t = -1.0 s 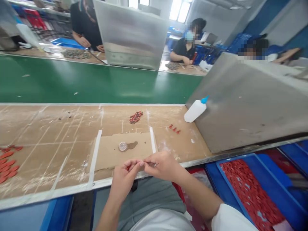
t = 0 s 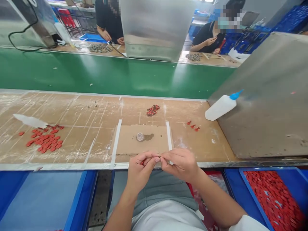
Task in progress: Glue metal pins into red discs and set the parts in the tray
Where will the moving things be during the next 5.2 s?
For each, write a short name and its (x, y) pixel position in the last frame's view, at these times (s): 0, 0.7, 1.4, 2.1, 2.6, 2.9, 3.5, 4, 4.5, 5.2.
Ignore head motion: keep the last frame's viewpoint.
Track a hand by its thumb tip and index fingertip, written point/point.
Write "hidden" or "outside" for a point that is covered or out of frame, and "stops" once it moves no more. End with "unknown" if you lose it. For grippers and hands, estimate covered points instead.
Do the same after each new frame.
small dark red metal pin: (160, 156) (160, 161) (160, 158) (159, 160) (159, 159) (159, 159) (158, 160) (157, 165) (157, 166) (154, 165)
left hand: (158, 157)/(159, 157) (158, 162)/(160, 159) (158, 158)/(159, 156) (158, 159)/(159, 159) (158, 159)/(159, 158) (157, 159)/(159, 157) (156, 159)/(158, 157) (155, 168)/(157, 162) (155, 169)/(157, 166) (153, 167)/(154, 164)
right hand: (163, 159)/(161, 161) (162, 162)/(159, 163) (161, 158)/(158, 162) (161, 159)/(159, 165) (160, 159)/(159, 164) (158, 161)/(157, 163) (159, 161)/(157, 161) (162, 166)/(157, 161) (161, 168)/(155, 164) (155, 172)/(154, 170)

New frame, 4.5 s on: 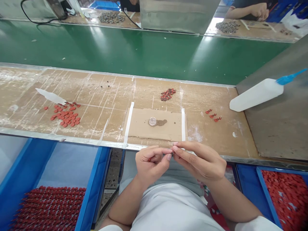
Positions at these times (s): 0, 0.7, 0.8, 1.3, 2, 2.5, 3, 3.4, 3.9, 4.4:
left hand: (169, 156)/(172, 152) (167, 153)/(168, 151) (167, 153)/(168, 151) (167, 152)/(167, 150) (167, 152)/(167, 150) (166, 151)/(168, 147) (168, 158)/(171, 156) (168, 155)/(169, 154) (169, 155)/(170, 151) (169, 150)/(170, 151)
right hand: (177, 155)/(172, 151) (171, 159)/(168, 155) (170, 160)/(167, 155) (170, 153)/(168, 156) (171, 154)/(168, 153) (173, 153)/(170, 151) (177, 160)/(170, 153) (174, 155)/(170, 151) (174, 155)/(173, 150) (171, 158)/(171, 147)

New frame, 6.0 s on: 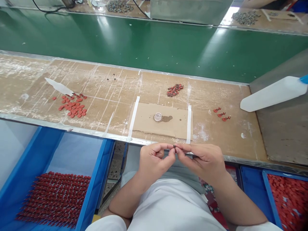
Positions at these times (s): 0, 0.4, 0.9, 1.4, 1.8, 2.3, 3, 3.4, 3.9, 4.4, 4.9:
small dark red metal pin: (175, 148) (175, 150) (174, 152) (154, 143) (112, 118) (89, 99) stops
red disc: hidden hidden hidden hidden (107, 159) (88, 167) (81, 154) (95, 158) (110, 155) (130, 144) (134, 137)
red disc: hidden hidden hidden hidden (104, 164) (85, 174) (79, 161) hidden hidden hidden hidden
left hand: (173, 150)/(173, 149) (172, 153)/(174, 153) (171, 153)/(173, 152) (147, 142)/(153, 143) (104, 155)/(109, 149) (85, 164)/(89, 157) (70, 153)/(81, 140) (89, 147)/(102, 136) (106, 143)/(112, 138) (127, 143)/(131, 139) (132, 138)/(132, 133)
right hand: (179, 150)/(175, 149) (179, 151)/(178, 152) (177, 151)/(177, 152) (157, 149)/(156, 142) (110, 120)/(112, 118) (88, 101)/(91, 97) (76, 143)/(70, 141) (103, 154)/(95, 154) (114, 157)/(110, 153) (134, 145)/(124, 142) (168, 101)/(169, 99)

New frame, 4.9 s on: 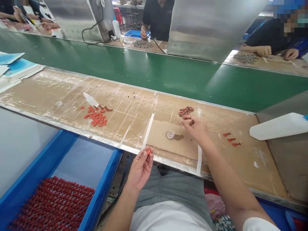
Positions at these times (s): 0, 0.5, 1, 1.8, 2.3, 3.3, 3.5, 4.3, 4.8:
red disc: (149, 151) (149, 149) (151, 148) (161, 142) (159, 141) (158, 141) (161, 141) (169, 151) (168, 150)
red and metal pin: hidden (178, 114) (183, 121) (175, 130) (174, 131) (175, 130) (181, 128) (177, 149) (175, 149)
left hand: (148, 152)/(148, 148) (149, 151)/(148, 146) (151, 150)/(149, 145) (160, 143)/(159, 140) (159, 143)/(157, 140) (158, 143)/(158, 139) (160, 143)/(160, 139) (169, 153)/(169, 148) (167, 152)/(168, 147)
right hand: (182, 122)/(183, 120) (178, 115)/(178, 115) (181, 119)/(181, 118) (175, 132)/(175, 128) (174, 132)/(174, 129) (174, 133)/(175, 129) (181, 130)/(183, 126) (176, 154)/(180, 147) (174, 153)/(177, 148)

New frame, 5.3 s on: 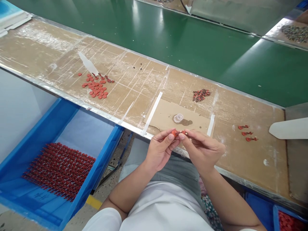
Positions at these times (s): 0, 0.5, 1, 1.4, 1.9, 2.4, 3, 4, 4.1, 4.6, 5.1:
red disc: (174, 133) (174, 133) (174, 133) (174, 133) (174, 135) (176, 135) (180, 137) (180, 140) (180, 141) (184, 142) (186, 144)
red and metal pin: (183, 132) (182, 133) (180, 133) (180, 133) (181, 135) (183, 135) (187, 137) (188, 141) (188, 141) (192, 141) (193, 141)
left hand: (173, 135)/(173, 129) (172, 134)/(172, 129) (173, 135)/(172, 130) (174, 136)/(172, 131) (174, 138)/(172, 131) (178, 141)/(175, 133) (182, 142)/(178, 134) (183, 147)/(178, 143) (183, 148)/(178, 144) (188, 150)/(182, 144) (189, 151)/(184, 145)
right hand: (180, 137)/(186, 131) (179, 137)/(184, 131) (179, 138)/(184, 132) (179, 138)/(184, 132) (178, 139)/(183, 133) (180, 140)/(186, 135) (183, 141)/(191, 135) (182, 142)/(189, 139) (182, 143)/(189, 140) (187, 144)/(194, 139) (190, 144)/(196, 137)

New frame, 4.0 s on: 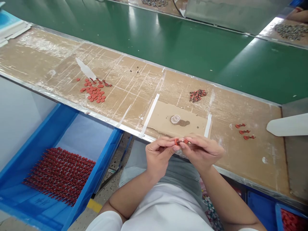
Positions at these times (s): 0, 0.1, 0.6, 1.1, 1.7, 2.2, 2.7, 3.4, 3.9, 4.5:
red disc: (176, 141) (176, 141) (180, 143) (182, 145) (182, 149) (183, 154) (184, 157) (188, 158) (189, 161) (221, 141)
red and metal pin: (183, 141) (183, 141) (187, 142) (188, 141) (186, 143) (185, 145) (184, 146) (188, 148) (189, 151) (225, 138)
left hand: (179, 148)/(174, 144) (179, 149)/(174, 145) (184, 151)/(177, 145) (185, 151)/(180, 146) (183, 152)/(177, 147) (183, 155)/(178, 152) (182, 157)/(179, 155) (185, 160)/(186, 158) (186, 161)/(189, 161) (165, 140)/(167, 136)
right hand: (179, 143)/(184, 140) (178, 143)/(184, 141) (183, 145)/(189, 140) (185, 145)/(191, 138) (184, 147)/(188, 139) (184, 150)/(185, 141) (183, 153)/(182, 144) (188, 156)/(187, 146) (188, 158)/(187, 149) (222, 141)/(225, 136)

